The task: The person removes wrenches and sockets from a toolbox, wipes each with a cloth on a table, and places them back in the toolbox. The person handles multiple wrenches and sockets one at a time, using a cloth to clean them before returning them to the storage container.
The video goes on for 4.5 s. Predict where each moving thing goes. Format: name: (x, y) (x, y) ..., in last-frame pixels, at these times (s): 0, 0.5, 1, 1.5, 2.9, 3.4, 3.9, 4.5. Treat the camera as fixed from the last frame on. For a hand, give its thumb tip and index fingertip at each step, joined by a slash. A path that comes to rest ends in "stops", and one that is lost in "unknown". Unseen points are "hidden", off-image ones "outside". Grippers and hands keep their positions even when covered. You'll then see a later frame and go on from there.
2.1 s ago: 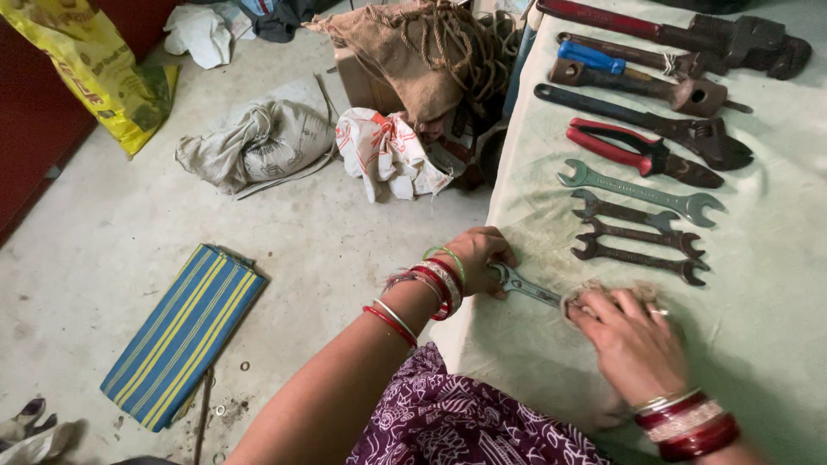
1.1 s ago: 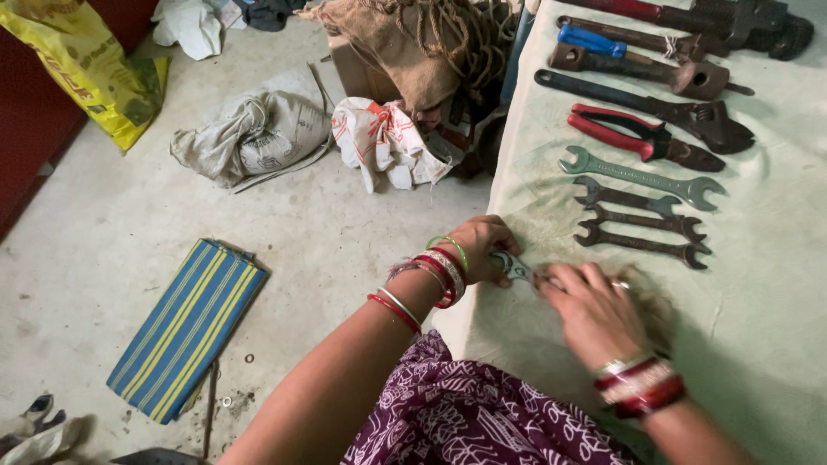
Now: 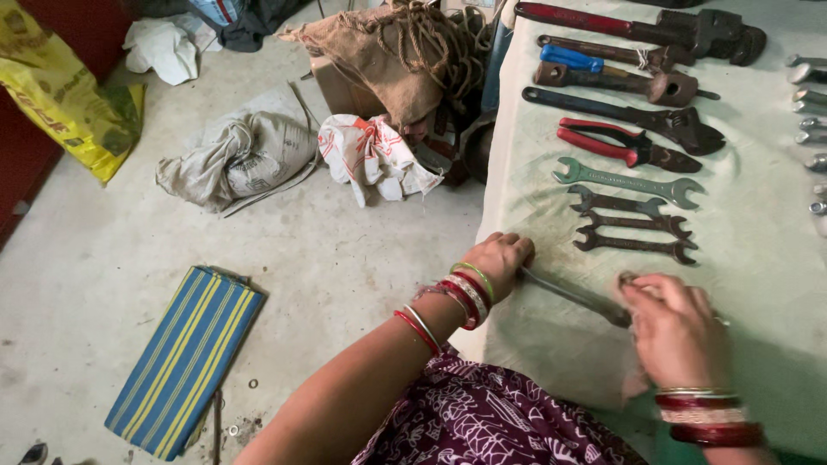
grey double open-ended wrench: (576, 294) (564, 298) (561, 300) (541, 277) (528, 269) (558, 296) (527, 266) (564, 295)
beige wiping cloth: (634, 342) (611, 303) (620, 319) (613, 299) (619, 302) (625, 327) (620, 298) (657, 331)
left hand: (517, 278)/(529, 254) (508, 273)/(520, 254) (510, 278)/(517, 264) (510, 278)/(515, 264) (503, 274)/(510, 260) (503, 275)/(508, 262) (505, 274)/(510, 260) (509, 272)/(515, 258)
right hand: (639, 312)/(625, 296) (609, 324)/(598, 300) (614, 345)/(586, 329) (584, 315)/(553, 297) (557, 307)/(540, 292) (632, 369)/(590, 337) (553, 303)/(541, 293) (650, 365)/(616, 338)

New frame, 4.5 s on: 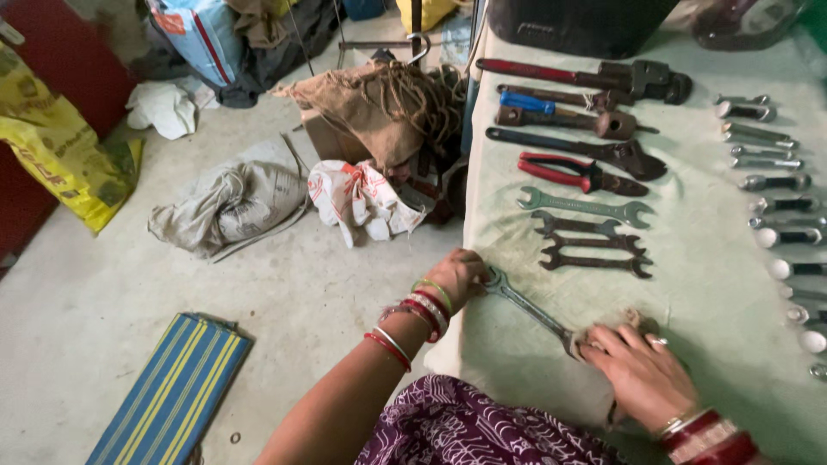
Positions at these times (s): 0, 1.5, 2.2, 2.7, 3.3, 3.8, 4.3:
grey double open-ended wrench: (532, 310) (541, 301) (495, 302) (529, 299) (538, 302) (596, 305) (624, 295)
beige wiping cloth: (618, 338) (613, 354) (578, 297) (611, 308) (607, 352) (661, 354) (700, 364)
left hand: (481, 291)/(486, 278) (496, 317)/(502, 286) (486, 318)/(489, 286) (489, 316)/(493, 285) (493, 318)/(497, 286) (530, 304)/(543, 284) (563, 300)/(566, 273)
right hand: (614, 371)/(583, 349) (599, 313)/(590, 308) (519, 296)/(511, 296) (560, 295)/(548, 299) (588, 306)/(577, 301) (684, 325)/(683, 316) (726, 336)/(735, 326)

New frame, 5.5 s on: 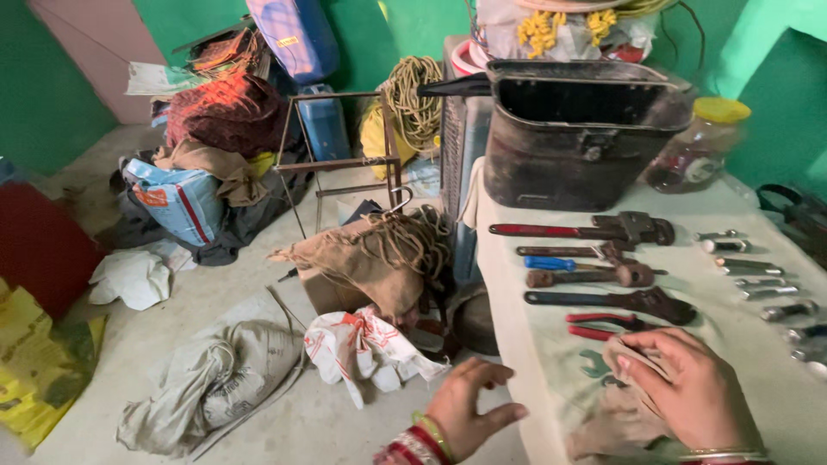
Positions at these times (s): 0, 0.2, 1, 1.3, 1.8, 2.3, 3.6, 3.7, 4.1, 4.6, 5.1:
beige wiping cloth: (620, 407) (573, 359) (532, 243) (562, 192) (648, 178) (725, 201) (697, 273) (696, 271) (689, 256) (672, 230) (657, 224)
left hand: (525, 416)/(508, 376) (536, 422)/(501, 333) (517, 223)/(520, 230) (551, 172)/(556, 176) (559, 137)/(557, 128) (544, 123)/(560, 113) (546, 135)/(554, 123) (546, 136)/(554, 125) (544, 142)/(555, 128) (540, 165)/(537, 171) (541, 174)/(541, 179)
right hand: (624, 357)/(633, 341) (580, 319)/(580, 307) (555, 234)/(559, 212) (544, 222)/(569, 148) (659, 195)/(643, 152) (706, 212)/(707, 187) (677, 263)/(681, 253) (675, 262)/(678, 251) (670, 253)/(669, 239) (656, 235)/(647, 217) (645, 225)/(629, 207)

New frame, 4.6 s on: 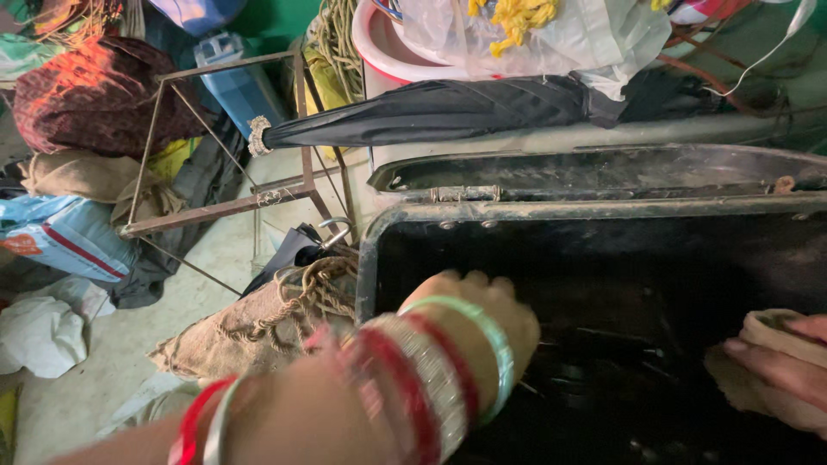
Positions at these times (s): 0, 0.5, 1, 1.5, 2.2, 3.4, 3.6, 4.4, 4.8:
beige wiping cloth: (762, 362) (737, 363) (745, 376) (757, 361) (733, 325) (710, 280) (720, 262) outside hidden
slim metal socket wrench: hidden hidden hidden hidden hidden (558, 259) (599, 235) outside hidden
left hand: (496, 350)/(497, 330) (507, 325)/(510, 311) (510, 314)/(513, 303) (543, 300)/(544, 294) (546, 296)/(547, 294) (540, 226)/(542, 223) (578, 217)/(579, 202) outside/(556, 448) unknown
right hand: (728, 362)/(714, 319) (712, 354)/(683, 310) (714, 353)/(674, 310) (738, 356)/(676, 311) (770, 360)/(686, 299) (732, 305)/(677, 252) (732, 285)/(687, 229) outside unknown

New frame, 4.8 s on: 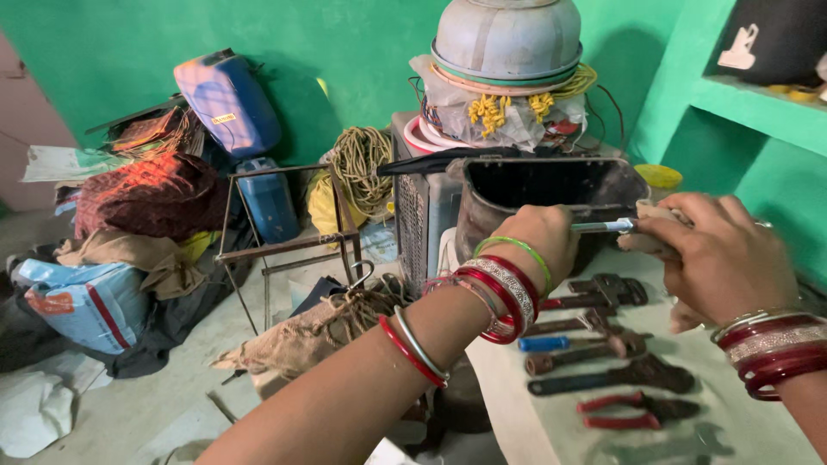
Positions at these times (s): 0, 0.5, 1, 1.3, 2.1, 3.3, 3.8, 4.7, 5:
beige wiping cloth: (662, 243) (735, 339) outside outside outside outside outside outside outside
slim metal socket wrench: (597, 226) (646, 314) (708, 448) outside outside outside outside outside outside
left hand: (575, 235)/(561, 236) (619, 329)/(607, 313) outside/(662, 444) outside outside outside outside outside outside
right hand: (679, 259)/(645, 224) (757, 361)/(715, 311) outside/(808, 419) outside outside outside outside outside outside

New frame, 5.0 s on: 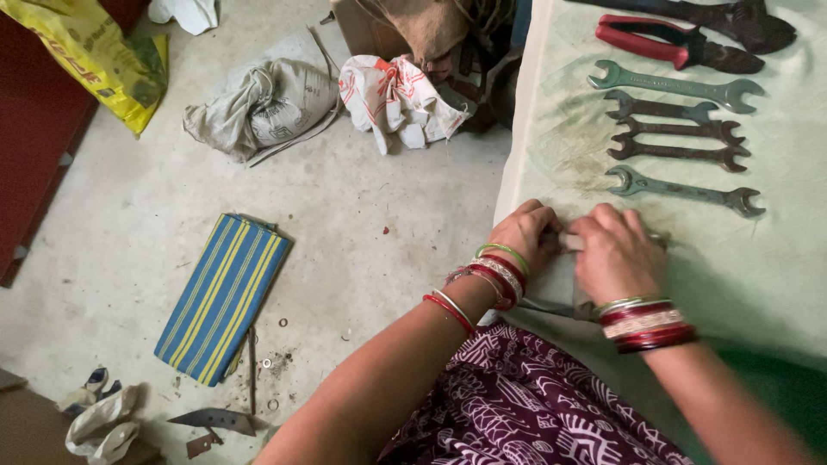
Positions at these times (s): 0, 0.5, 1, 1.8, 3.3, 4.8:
beige wiping cloth: (575, 265) (582, 263) (592, 264) (587, 264) (605, 270) (601, 262)
slim metal socket wrench: (561, 242) (565, 237) (569, 236) (570, 238) (581, 238) (578, 236)
right hand: (590, 248)/(580, 231) (589, 251)/(580, 234) (596, 242)/(586, 232) (595, 249)/(587, 235) (606, 258)/(598, 230) (604, 251)/(596, 230)

